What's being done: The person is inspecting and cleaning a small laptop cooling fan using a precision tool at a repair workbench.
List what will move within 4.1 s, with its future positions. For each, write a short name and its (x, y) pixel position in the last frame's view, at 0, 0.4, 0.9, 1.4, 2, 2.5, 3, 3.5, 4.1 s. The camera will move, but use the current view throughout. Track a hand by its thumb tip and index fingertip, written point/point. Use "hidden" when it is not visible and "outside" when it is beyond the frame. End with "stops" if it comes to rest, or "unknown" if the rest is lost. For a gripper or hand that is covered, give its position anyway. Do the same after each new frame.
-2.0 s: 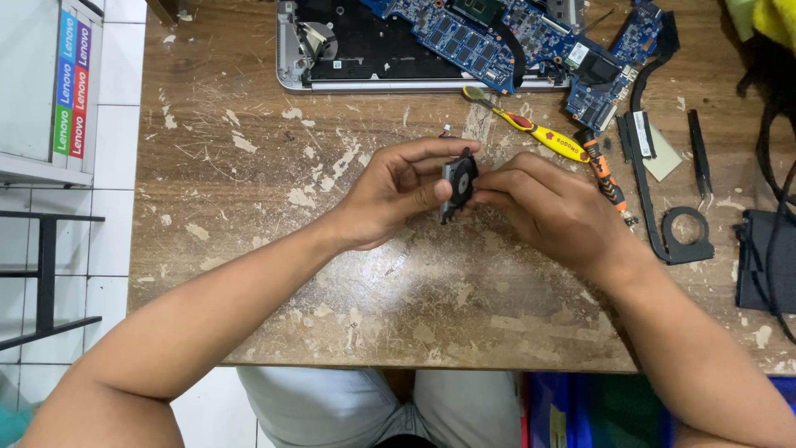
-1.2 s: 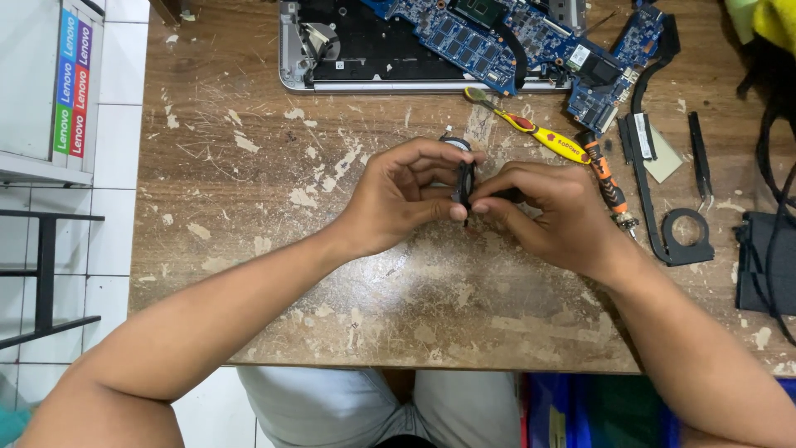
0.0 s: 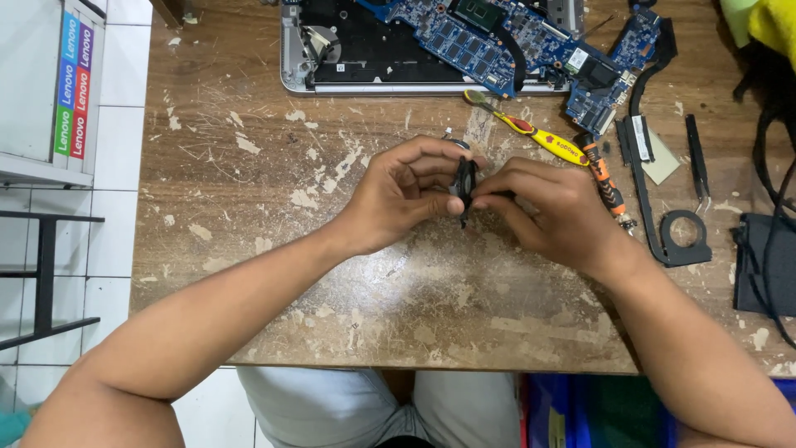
small laptop cooling fan: (464, 188) (464, 187) (465, 185) (465, 183) (466, 174) (464, 162) (458, 167) (458, 167) (458, 182)
small black cleaning brush: (500, 194) (501, 199) (501, 201) (504, 204) (502, 197) (501, 181) (508, 165) (499, 160) (500, 176)
left hand: (466, 201)/(472, 149) (464, 205)/(469, 152) (465, 202)/(468, 149) (462, 197)/(466, 144) (464, 202)/(465, 143) (444, 174)/(445, 152) (453, 174)/(446, 140) (465, 204)/(468, 137) (468, 223)/(463, 165)
right hand: (474, 194)/(471, 192) (469, 202)/(465, 206) (469, 205)/(464, 205) (469, 206)/(466, 207) (473, 195)/(470, 193) (475, 182)/(473, 177) (489, 164)/(485, 161) (491, 163)/(479, 151) (485, 171)/(476, 163)

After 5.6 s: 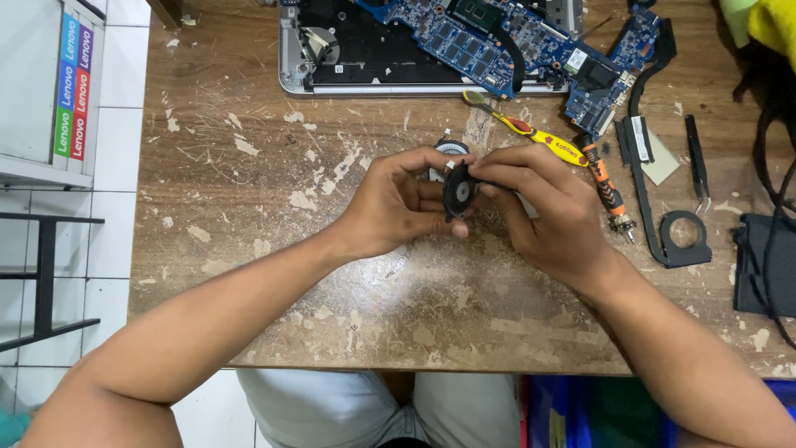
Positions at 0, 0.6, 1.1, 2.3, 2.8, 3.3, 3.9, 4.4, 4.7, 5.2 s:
small laptop cooling fan: (459, 190) (459, 188) (458, 187) (464, 205) (458, 185) (454, 179) (465, 200) (467, 211) (465, 216) (464, 195)
left hand: (467, 237)/(470, 176) (465, 231)/(469, 162) (468, 229)/(471, 169) (467, 241)/(481, 194) (466, 224)/(472, 167) (467, 221)/(468, 146) (468, 235)/(473, 187) (468, 236)/(489, 203) (464, 230)/(490, 207) (462, 226)/(480, 179)
right hand: (484, 179)/(474, 172) (485, 178)/(476, 168) (484, 175)/(474, 169) (478, 193)/(467, 189) (486, 179)/(477, 174) (479, 181)/(473, 178) (480, 182)/(470, 177) (471, 207)/(462, 203) (473, 210)/(464, 206) (483, 181)/(474, 175)

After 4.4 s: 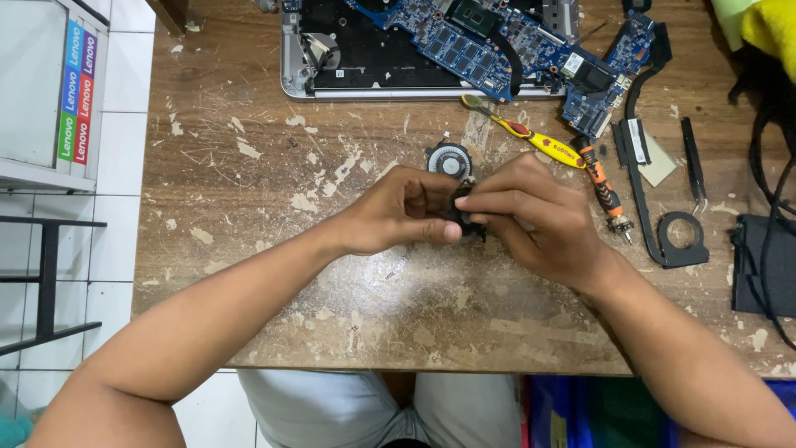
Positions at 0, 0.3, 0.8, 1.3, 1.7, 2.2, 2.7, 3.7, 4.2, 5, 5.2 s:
small laptop cooling fan: (466, 212) (464, 217) (463, 196) (457, 186) (459, 191) (465, 207) (464, 197) (462, 194) (466, 205) (458, 186) (458, 185)
left hand: (467, 236)/(487, 204) (463, 230)/(489, 207) (461, 226)/(478, 180) (466, 228)/(472, 154) (466, 230)/(474, 165) (469, 230)/(487, 195) (461, 230)/(478, 179) (461, 232)/(470, 178) (465, 227)/(483, 192) (469, 227)/(470, 151) (468, 225)/(470, 152)
right hand: (470, 207)/(461, 204) (472, 210)/(462, 207) (481, 182)/(473, 176) (484, 179)/(475, 177) (482, 178)/(472, 174) (471, 196)/(461, 191) (482, 179)/(471, 173) (483, 176)/(469, 170) (479, 189)/(470, 182) (486, 173)/(476, 170) (486, 173)/(478, 172)

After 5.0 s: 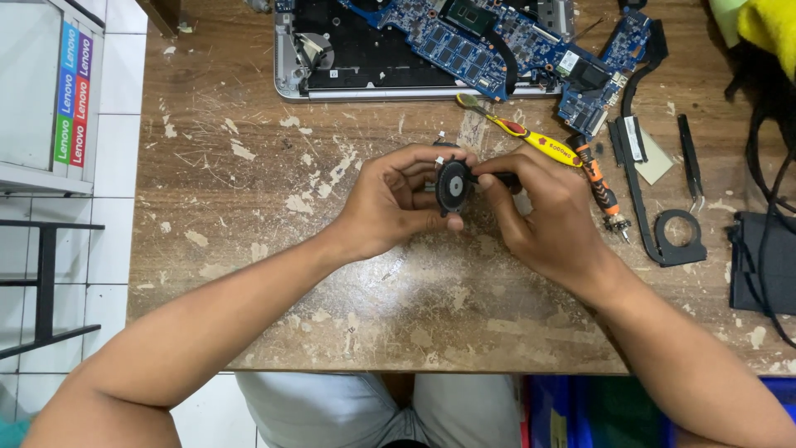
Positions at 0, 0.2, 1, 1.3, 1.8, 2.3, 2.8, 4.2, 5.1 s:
small laptop cooling fan: (454, 185) (454, 185) (464, 205) (463, 203) (457, 188) (452, 180) (448, 172) (460, 194) (461, 194)
small black cleaning brush: (501, 179) (501, 179) (497, 186) (495, 189) (500, 177) (499, 179) (490, 192) (501, 181) (501, 178)
left hand: (465, 227)/(466, 151) (464, 225)/(465, 151) (463, 231)/(479, 193) (463, 233)/(483, 185) (462, 229)/(471, 157) (462, 219)/(462, 145) (462, 212)/(454, 136) (458, 228)/(471, 177) (461, 232)/(469, 175)
right hand: (482, 172)/(471, 169) (482, 173)/(474, 172) (470, 191)/(459, 188) (475, 184)/(465, 178) (483, 169)/(472, 166) (481, 171)/(472, 170) (470, 187)/(457, 185) (483, 172)/(473, 166) (479, 171)/(470, 168)

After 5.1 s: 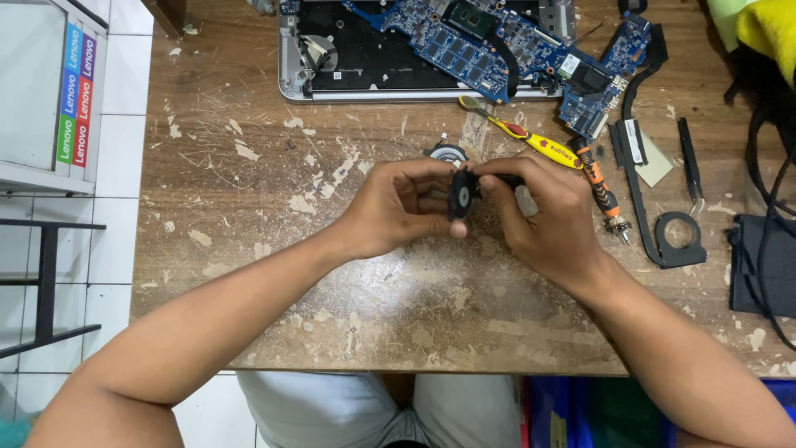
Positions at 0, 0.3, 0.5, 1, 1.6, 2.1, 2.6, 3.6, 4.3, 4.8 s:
small laptop cooling fan: (463, 195) (465, 205) (465, 207) (462, 196) (457, 184) (454, 180) (464, 199) (461, 186) (462, 190) (463, 200)
left hand: (463, 232)/(471, 176) (468, 237)/(482, 192) (468, 234)/(483, 196) (461, 233)/(473, 175) (463, 225)/(466, 149) (464, 221)/(466, 147) (462, 223)/(477, 187) (454, 198)/(477, 165) (461, 219)/(472, 167) (471, 205)/(491, 194)

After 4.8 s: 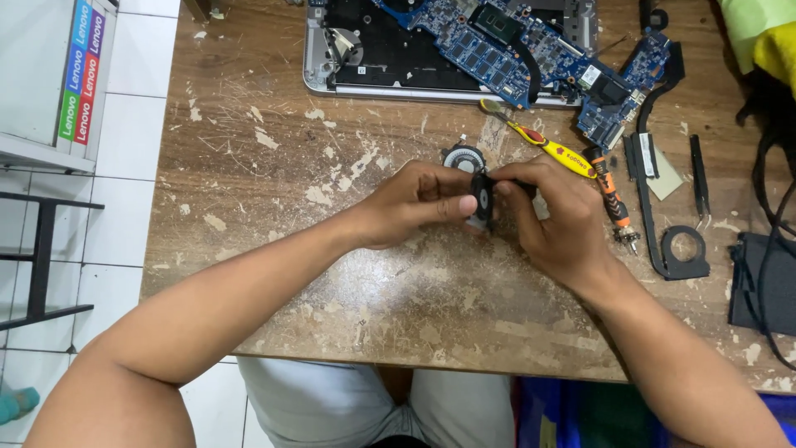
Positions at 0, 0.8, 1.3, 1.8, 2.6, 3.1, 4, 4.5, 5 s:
small laptop cooling fan: (481, 202) (480, 188) (485, 204) (442, 176) (436, 178) (442, 180) (434, 180) (435, 180) (445, 176)
small black cleaning brush: (519, 188) (518, 193) (518, 191) (507, 184) (489, 177) stops
left hand: (492, 207)/(508, 197) (480, 214)/(492, 169) (484, 226)/(496, 194) (450, 166)/(472, 158) (448, 169)/(458, 158) (454, 173)/(463, 162) (448, 175)/(458, 164) (446, 172)/(458, 162) (460, 166)/(469, 156)
right hand: (500, 178)/(490, 174) (500, 185)/(496, 185) (495, 185)/(491, 181) (501, 189)/(500, 182) (640, 169)/(675, 127) unknown

